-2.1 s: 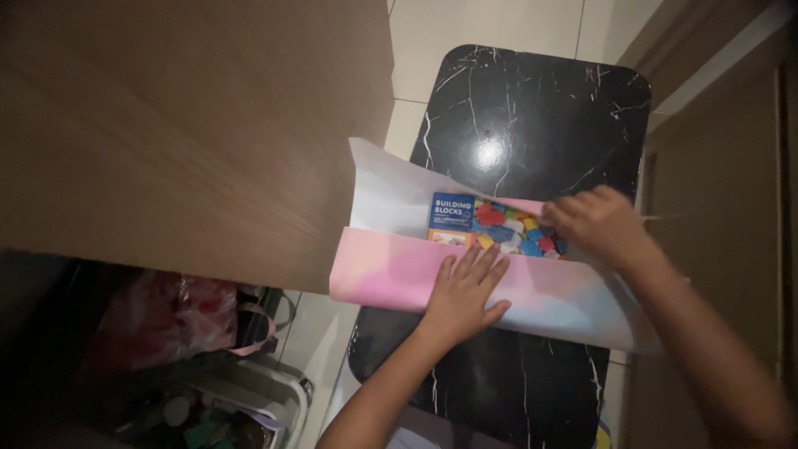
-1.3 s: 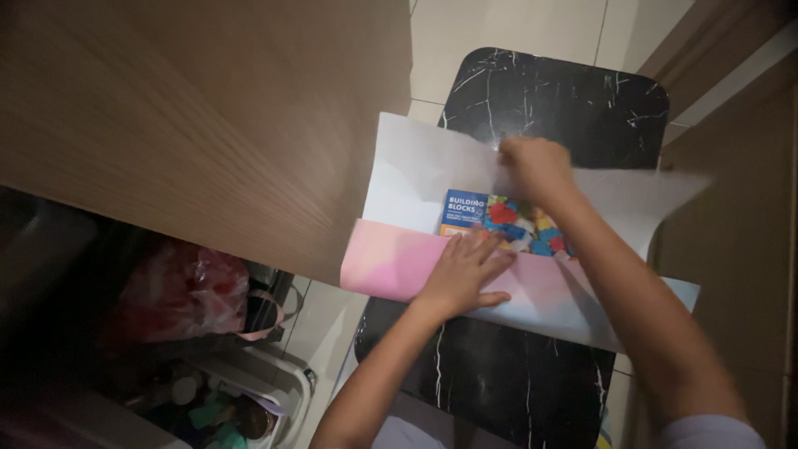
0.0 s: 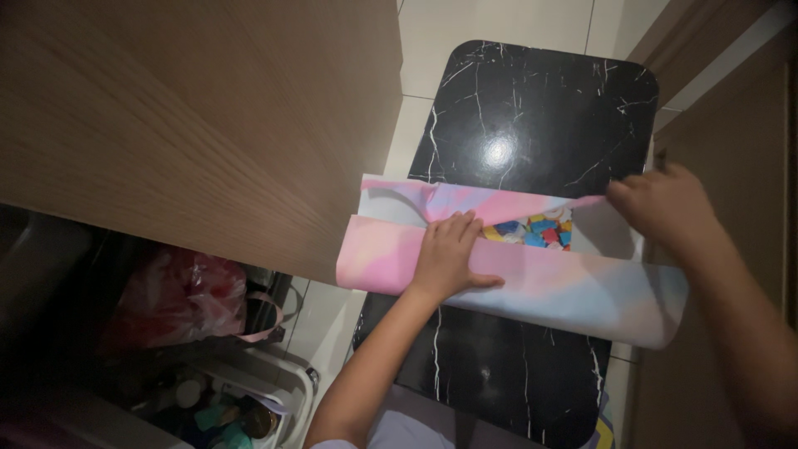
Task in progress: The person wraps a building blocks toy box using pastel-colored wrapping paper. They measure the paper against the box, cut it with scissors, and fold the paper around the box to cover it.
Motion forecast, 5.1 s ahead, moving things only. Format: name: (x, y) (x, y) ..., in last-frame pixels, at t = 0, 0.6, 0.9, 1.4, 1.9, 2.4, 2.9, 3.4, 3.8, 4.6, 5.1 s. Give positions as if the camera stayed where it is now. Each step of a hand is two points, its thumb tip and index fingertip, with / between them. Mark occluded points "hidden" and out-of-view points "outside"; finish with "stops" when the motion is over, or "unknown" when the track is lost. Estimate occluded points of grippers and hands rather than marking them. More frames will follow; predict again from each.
pastel wrapping paper: (514, 259) (511, 261) (509, 261) (503, 256) (502, 243) (507, 256) (502, 262) (507, 261) (503, 271) (509, 273) (510, 265)
left hand: (499, 283)/(477, 220) (498, 280)/(478, 228) (498, 278)/(477, 233) (493, 257)/(478, 229) (378, 183)/(390, 150) (385, 201)/(384, 197) (368, 191)/(373, 188) (500, 291)/(505, 232) (484, 304)/(498, 248) (488, 302)/(502, 252) (481, 272)/(492, 249)
right hand: (623, 211)/(620, 199) (650, 271)/(655, 258) (659, 267)/(658, 255) (496, 282)/(510, 213) (499, 281)/(516, 224) (499, 283)/(511, 227) (496, 287)/(510, 234) (497, 293)/(510, 245) (500, 307)/(508, 252) (507, 299)/(520, 255) (564, 302)/(592, 274)

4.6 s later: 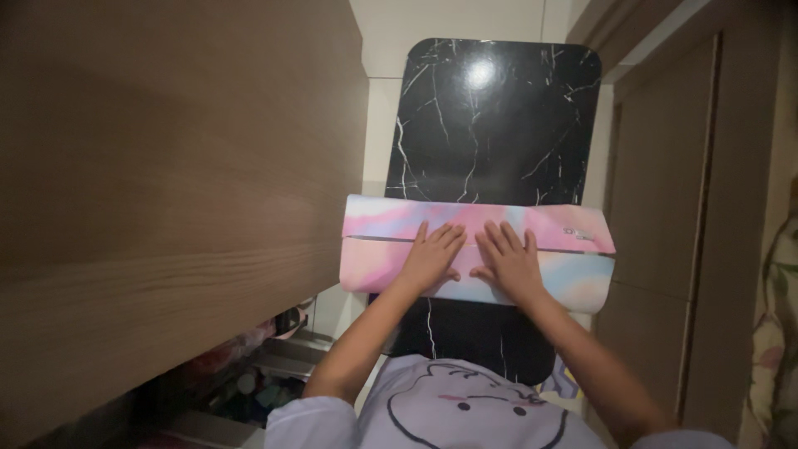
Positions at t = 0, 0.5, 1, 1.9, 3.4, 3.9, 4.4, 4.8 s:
pastel wrapping paper: (473, 252) (474, 243) (471, 246) (473, 248) (467, 247) (465, 245) (468, 242) (470, 232)
left hand: (457, 279)/(464, 234) (450, 252)/(458, 230) (448, 253)/(466, 231) (441, 329)/(447, 291) (395, 360)/(421, 325) (405, 349)/(412, 342) (414, 323)/(417, 322) (415, 271)/(421, 270)
right hand: (473, 274)/(480, 234) (522, 271)/(545, 244) (544, 254)/(559, 235) (500, 300)/(505, 297) (452, 296)/(477, 242) (458, 306)/(473, 249) (466, 307)/(479, 252) (509, 299)/(508, 287)

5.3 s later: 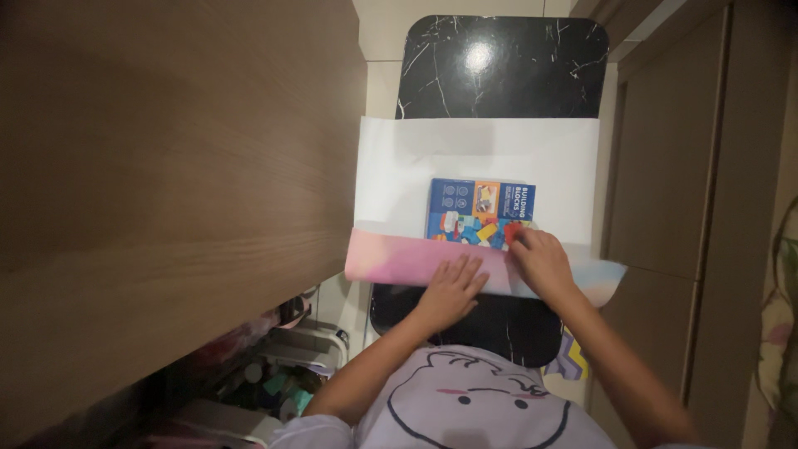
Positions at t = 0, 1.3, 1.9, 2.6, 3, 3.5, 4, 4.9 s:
pastel wrapping paper: (479, 212) (471, 243) (449, 237) (444, 235) (438, 234) stops
building blocks toy box: (481, 227) (473, 232) (470, 230) (471, 227) (463, 227) stops
left hand: (474, 302)/(484, 273) (483, 292)/(493, 249) (482, 289)/(496, 245) (485, 261)/(490, 225) (483, 257)/(490, 220) (487, 258)/(490, 216) (487, 258)/(495, 227) (484, 258)/(488, 227)
right hand: (514, 256)/(514, 246) (574, 289)/(583, 272) (507, 300)/(504, 257) (529, 193)/(536, 167) (519, 173)/(523, 142) (493, 145)/(510, 114) (530, 119)/(510, 106) (527, 104)/(524, 105)

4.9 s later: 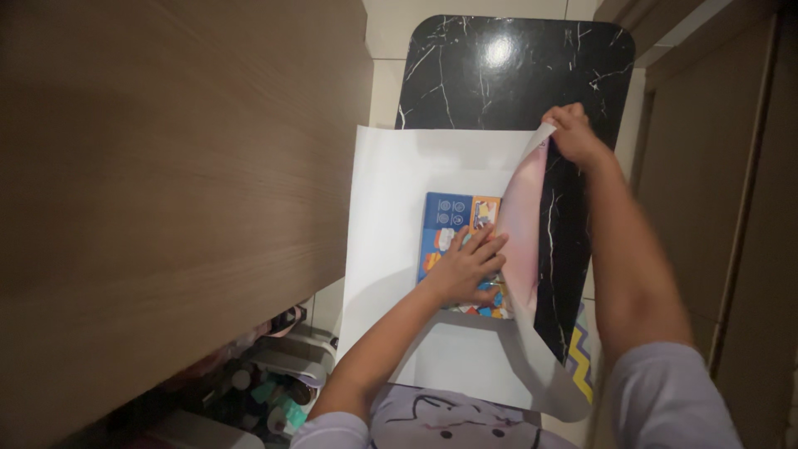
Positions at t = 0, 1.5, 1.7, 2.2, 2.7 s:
left hand: (493, 292)/(498, 259) (491, 274)/(503, 263) stops
right hand: (546, 120)/(543, 120) (550, 347)/(561, 328) (488, 330)/(542, 295) (508, 329)/(522, 301) (510, 395)/(522, 395)

